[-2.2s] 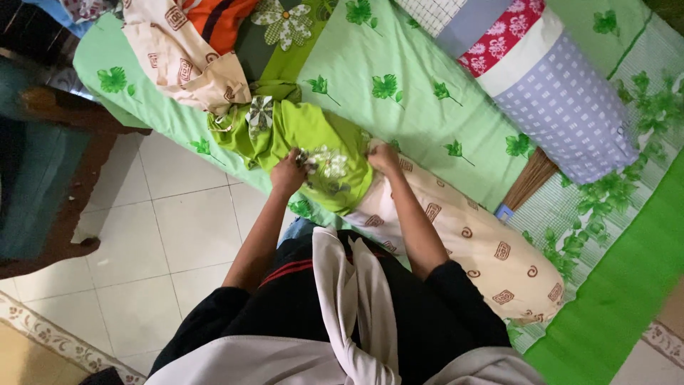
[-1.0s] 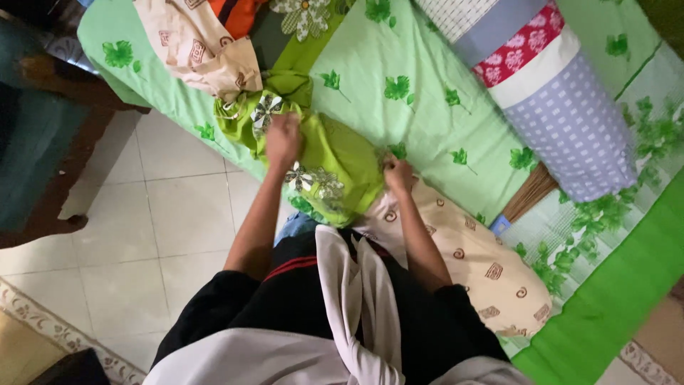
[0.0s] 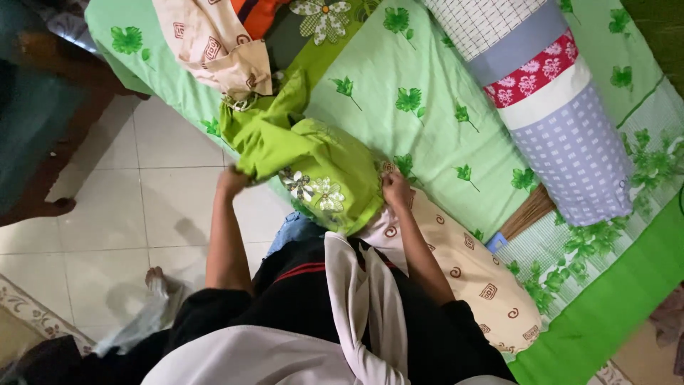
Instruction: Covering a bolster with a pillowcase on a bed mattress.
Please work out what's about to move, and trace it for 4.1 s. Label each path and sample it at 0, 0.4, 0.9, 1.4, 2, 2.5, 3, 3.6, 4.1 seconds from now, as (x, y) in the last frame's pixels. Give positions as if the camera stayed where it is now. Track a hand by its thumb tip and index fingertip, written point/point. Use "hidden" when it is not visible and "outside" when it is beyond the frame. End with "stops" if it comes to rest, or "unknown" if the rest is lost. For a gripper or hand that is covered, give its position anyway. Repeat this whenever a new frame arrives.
lime green floral pillowcase: (312, 158) (311, 158) (293, 136) (290, 135) (306, 126) (308, 116) (303, 112) (297, 111) (298, 126)
cream bolster with brown motifs: (427, 237) (427, 237) (427, 237) (427, 237) (427, 237) (428, 225) (423, 220) (421, 213) (429, 221)
left hand: (244, 164)/(238, 159) (277, 111)/(252, 106) (219, 71)/(204, 61) (288, 146)/(252, 132) (331, 189)/(323, 182) (351, 211)/(344, 207) (343, 200)/(337, 190) (332, 195)/(322, 188) (378, 222)/(369, 222)
right hand: (383, 173)/(385, 175) (383, 172)/(384, 178) (384, 172)/(384, 175) (392, 166)/(393, 169) (393, 177)/(397, 185) (370, 189)/(377, 188) (352, 225)/(370, 199) (378, 212)/(376, 189) (386, 197)/(393, 192)

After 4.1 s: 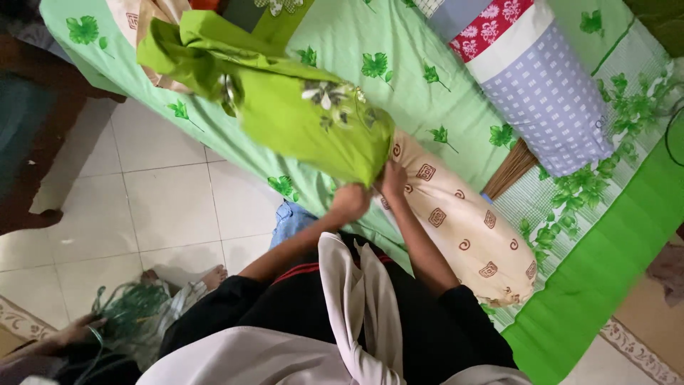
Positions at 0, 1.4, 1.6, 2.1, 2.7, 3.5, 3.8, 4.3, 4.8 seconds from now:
lime green floral pillowcase: (278, 102) (265, 135) (270, 136) (277, 138) (275, 139) (273, 101) (259, 95) (254, 97) (257, 108)
cream bolster with brown motifs: (422, 190) (417, 192) (422, 191) (428, 193) (424, 207) (413, 166) (403, 181) (402, 186) (398, 192)
left hand: (369, 193)/(360, 194) (331, 154)/(323, 131) (337, 157)/(328, 135) (324, 140)/(321, 129) (297, 138)/(290, 127) (256, 116)/(250, 103) (303, 126)/(290, 112) (322, 140)/(316, 109) (351, 153)/(346, 149)
right hand: (375, 169)/(383, 162) (367, 159)/(372, 152) (384, 154)/(382, 147) (396, 144)/(402, 141) (413, 159)/(418, 172) (455, 180)/(445, 193) (393, 179)/(395, 195) (338, 171)/(354, 156) (332, 187)/(341, 162)

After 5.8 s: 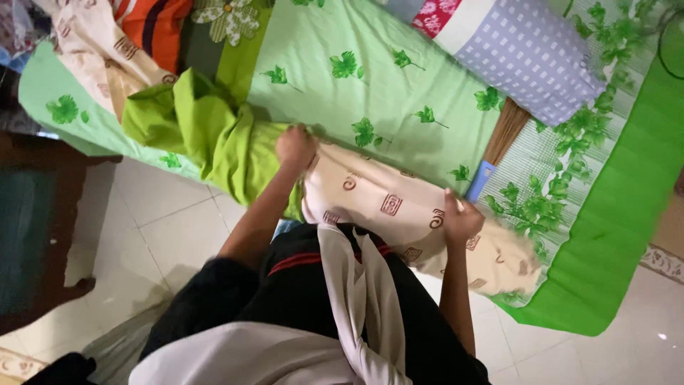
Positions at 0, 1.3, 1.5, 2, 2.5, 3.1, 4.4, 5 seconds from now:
lime green floral pillowcase: (219, 139) (223, 159) (223, 160) (234, 164) (248, 167) (244, 174) (239, 180) (250, 183)
cream bolster with brown motifs: (385, 203) (385, 182) (385, 178) (391, 183) (399, 180) (395, 185) (398, 191) (406, 193)
left hand: (309, 138)/(302, 133) (307, 140)/(298, 129) (312, 151)/(306, 143) (325, 174)/(320, 151) (355, 187)/(349, 183) (260, 177)/(239, 160) (137, 205)/(123, 208) (271, 144)/(260, 149)
right hand: (449, 190)/(452, 198) (323, 197)/(322, 173) (325, 198)/(324, 174) (326, 193)/(331, 169) (337, 184)/(339, 166) (353, 182)/(361, 181) (367, 188)/(375, 175) (424, 160)/(452, 152)

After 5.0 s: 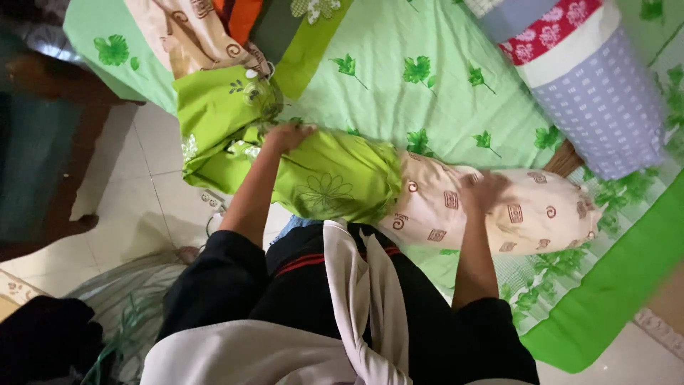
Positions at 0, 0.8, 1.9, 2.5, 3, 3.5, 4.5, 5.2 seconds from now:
lime green floral pillowcase: (283, 160) (279, 116) (287, 125) (286, 131) (285, 133) (288, 139) (293, 148) (293, 142)
cream bolster with brown motifs: (433, 201) (456, 142) (432, 165) (428, 171) (432, 182) stops
left hand: (314, 126)/(299, 127) (262, 113)/(255, 107) (296, 141)/(279, 123) (284, 139)/(280, 134) (301, 148)/(298, 142) (338, 158)/(343, 153) (330, 175)/(331, 173) (344, 162)/(343, 160)
right hand: (461, 173)/(490, 171) (540, 187)/(535, 195) (389, 161)/(394, 167) (394, 146)/(396, 136) (394, 135)/(398, 139) (382, 128)/(386, 134) (407, 134)/(410, 136) (376, 185)/(387, 192)

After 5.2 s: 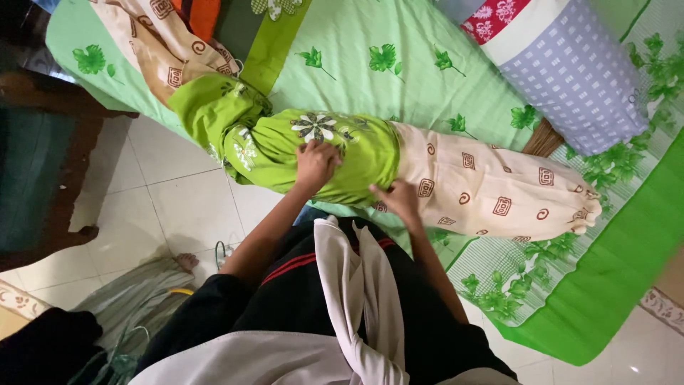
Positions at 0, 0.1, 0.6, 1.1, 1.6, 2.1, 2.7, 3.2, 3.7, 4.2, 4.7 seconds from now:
lime green floral pillowcase: (289, 144) (288, 145) (291, 140) (291, 132) (284, 139) (283, 126) (269, 131) (279, 128) (274, 126) (280, 120) (279, 123)
cream bolster with brown motifs: (430, 180) (430, 180) (431, 172) (435, 158) (424, 165) (425, 166) (410, 150) (412, 154) (413, 146) stops
left hand: (340, 162)/(338, 160) (348, 152)/(344, 149) (326, 170)/(343, 149) (322, 169)/(312, 164) (282, 167)/(287, 173) (260, 137)/(266, 154) (329, 158)/(316, 155) (353, 177)/(338, 171) (363, 180)/(358, 178) (336, 178)/(339, 165) (364, 174)/(365, 164)
right hand: (373, 184)/(385, 191) (368, 193)/(385, 186) (376, 174)/(389, 186) (419, 161)/(419, 165) (454, 203)/(440, 210) (495, 191)/(490, 202) (377, 137)/(381, 143) (383, 130)/(387, 141) (360, 154)/(366, 161) (370, 153)/(377, 164) (360, 171)/(365, 174)

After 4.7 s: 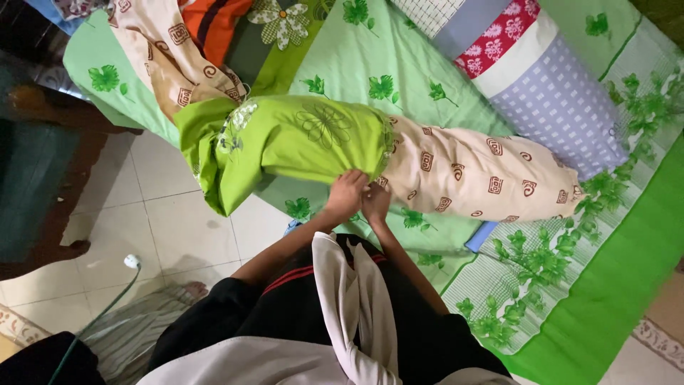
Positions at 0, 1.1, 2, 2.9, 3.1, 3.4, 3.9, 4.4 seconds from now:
lime green floral pillowcase: (283, 137) (292, 144) (285, 146) (288, 153) (282, 157) (292, 169) (290, 167) (280, 168)
cream bolster with brown motifs: (417, 164) (417, 164) (417, 164) (417, 164) (417, 164) (414, 181) (416, 183) (406, 180)
left hand: (364, 189)/(365, 180) (247, 177)/(228, 188) (262, 153)/(253, 140) (282, 157)/(268, 151) (285, 154)/(271, 144) (318, 152)/(302, 130) (329, 180)/(309, 151) (306, 135)/(287, 124)
right hand: (359, 186)/(364, 190) (392, 182)/(399, 187) (385, 166)/(384, 171) (392, 134)/(402, 143) (369, 142)/(377, 141) (382, 167)/(393, 163) (389, 157)/(396, 162) (433, 167)/(435, 162)

